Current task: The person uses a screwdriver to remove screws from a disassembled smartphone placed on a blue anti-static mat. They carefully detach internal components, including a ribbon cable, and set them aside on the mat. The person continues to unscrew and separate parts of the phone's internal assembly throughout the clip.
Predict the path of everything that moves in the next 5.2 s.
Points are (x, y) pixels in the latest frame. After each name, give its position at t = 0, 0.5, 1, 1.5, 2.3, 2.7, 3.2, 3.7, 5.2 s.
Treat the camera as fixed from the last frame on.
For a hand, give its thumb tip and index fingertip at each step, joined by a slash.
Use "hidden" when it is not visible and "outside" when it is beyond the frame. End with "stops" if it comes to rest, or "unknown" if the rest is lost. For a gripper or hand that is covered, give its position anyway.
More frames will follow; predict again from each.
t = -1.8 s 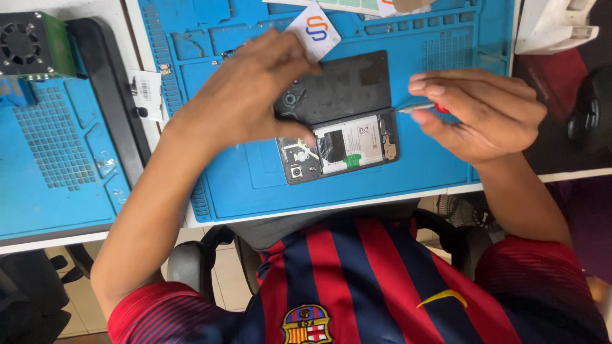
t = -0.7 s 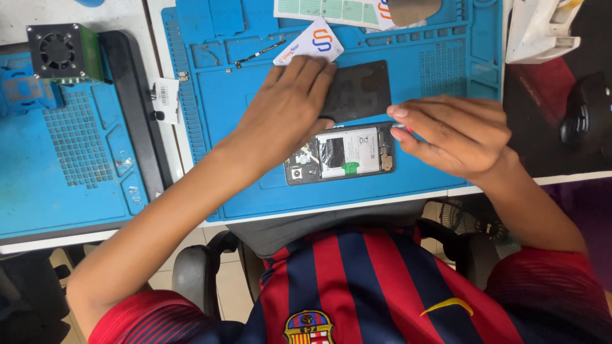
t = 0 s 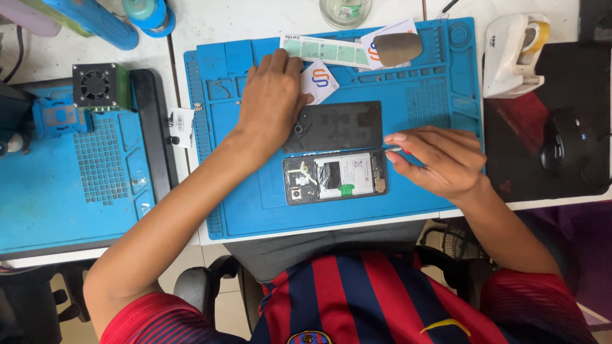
silver precision screwdriver with red cap: (395, 149) (400, 143) (406, 127) (412, 109) (399, 130) (393, 129) (395, 151) (397, 139) (400, 138)
white Product Certificate card: (315, 84) (300, 58) stops
left hand: (307, 99)/(298, 68) (298, 48)/(293, 26) (324, 143)/(327, 96) (366, 135)/(366, 118) (340, 128)/(345, 122) (335, 131)/(338, 124) (332, 121)/(340, 117) (327, 142)/(341, 100) (364, 151)/(368, 138)
right hand: (387, 146)/(395, 131) (401, 133)/(407, 119) (398, 128)/(409, 100) (401, 111)/(434, 75) (392, 124)/(407, 98) (382, 124)/(396, 100) (396, 147)/(406, 140) (407, 130)/(407, 117) (407, 126)/(410, 114)

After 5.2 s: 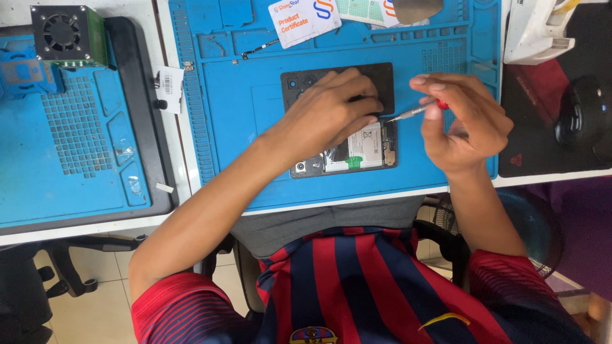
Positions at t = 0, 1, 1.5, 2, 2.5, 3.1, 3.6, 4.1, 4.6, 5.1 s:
silver precision screwdriver with red cap: (416, 111) (423, 106) (423, 107) (424, 108) (422, 107) (424, 107) (453, 111) (436, 123) (421, 134) (421, 125)
left hand: (373, 126)/(378, 111) (380, 135)/(380, 122) (378, 137)/(383, 124) (378, 136)/(384, 122) (381, 134)/(384, 119) (382, 134)/(385, 120) (388, 122)/(389, 117) (378, 118)/(380, 110) (382, 117)/(381, 106) (373, 112)/(380, 95)
right hand: (426, 98)/(429, 84) (421, 101)/(447, 70) (420, 100)/(445, 71) (423, 99)/(449, 70) (418, 100)/(443, 72) (420, 101)/(447, 72) (451, 108)/(490, 79) (429, 115)/(459, 93) (403, 140)/(426, 119) (413, 121)/(431, 101)

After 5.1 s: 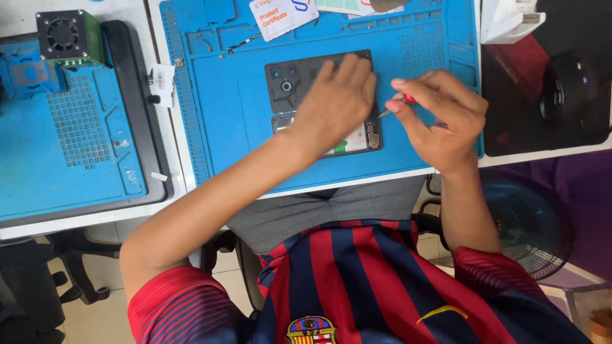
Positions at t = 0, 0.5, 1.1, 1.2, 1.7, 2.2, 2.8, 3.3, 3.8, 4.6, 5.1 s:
silver precision screwdriver with red cap: (394, 105) (380, 114) (392, 106) (390, 106) (394, 104) (395, 101) (398, 102) (397, 102) (407, 99) (412, 101) (416, 109)
left hand: (354, 100)/(360, 83) (303, 80)/(318, 75) (320, 74)/(320, 75) (323, 77)/(325, 74) (345, 167)/(363, 99) (341, 162)/(359, 91) (352, 163)/(365, 93) (366, 128)/(373, 110) (362, 137)/(372, 116) (363, 133)/(369, 115) (370, 123)/(368, 118)
right hand: (387, 102)/(400, 80) (378, 112)/(373, 102) (395, 84)/(397, 71) (398, 92)/(393, 76) (384, 93)/(397, 76) (403, 87)/(400, 74) (405, 91)/(405, 74) (390, 93)/(404, 71) (400, 101)/(423, 66) (404, 103)/(431, 65) (411, 108)/(442, 74)

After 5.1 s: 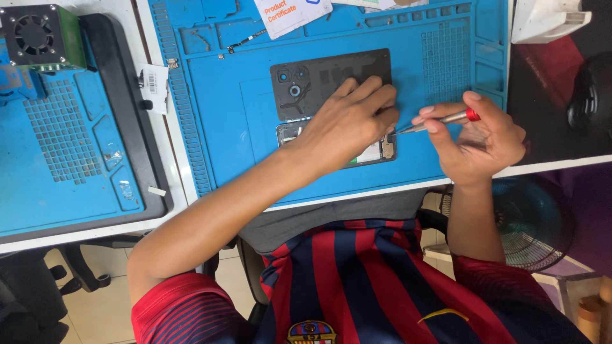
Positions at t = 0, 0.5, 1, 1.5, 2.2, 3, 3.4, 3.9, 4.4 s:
silver precision screwdriver with red cap: (436, 122) (427, 122) (413, 130) (403, 132) (414, 124) (414, 125) (417, 124) stops
left hand: (382, 131)/(380, 126) (342, 87)/(345, 78) (325, 87)/(331, 81) (318, 76)/(331, 69) (378, 127)/(378, 116) (376, 143)/(384, 127) (376, 142)/(385, 125) (377, 141)/(386, 127) (373, 138)/(384, 127)
right hand: (429, 119)/(469, 87) (416, 119)/(453, 90) (396, 151)/(418, 122) (415, 130)/(417, 123) (428, 109)/(430, 87) (416, 112)/(428, 92) (433, 116)/(434, 96) (412, 115)/(432, 93) (406, 127)/(434, 98)

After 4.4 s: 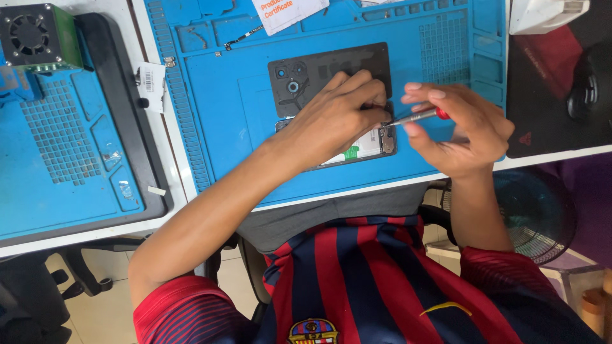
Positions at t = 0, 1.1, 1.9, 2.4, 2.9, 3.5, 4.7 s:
silver precision screwdriver with red cap: (418, 117) (416, 113) (416, 115) (390, 125) (396, 122) (406, 117) (418, 119)
right hand: (405, 121)/(432, 90) (405, 119)/(431, 83) (405, 116)/(428, 79) (407, 134)/(423, 108) (418, 126)/(432, 93) (438, 125)/(426, 106) (433, 132)/(411, 115)

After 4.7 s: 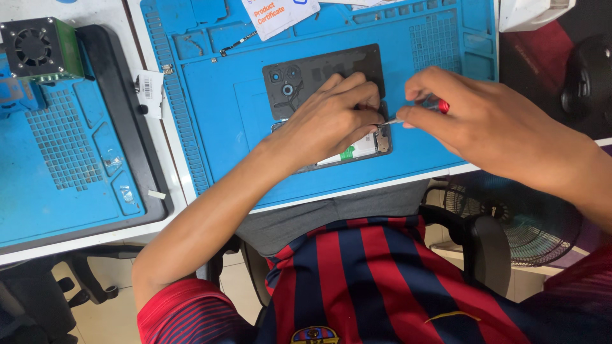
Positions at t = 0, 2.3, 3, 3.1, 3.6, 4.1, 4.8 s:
silver precision screwdriver with red cap: (414, 115) (458, 117) (452, 108) (445, 105) (438, 104) stops
left hand: (374, 136)/(384, 124) (161, 62)/(133, 55) (386, 122)/(385, 109) (378, 121)/(379, 103) (377, 133)/(382, 111) stops
right hand: (430, 127)/(407, 111) (456, 134)/(452, 119) (445, 125)/(446, 112) (439, 124)/(440, 110) (429, 120)/(430, 110) (428, 123)/(429, 109) (434, 124)/(429, 112)

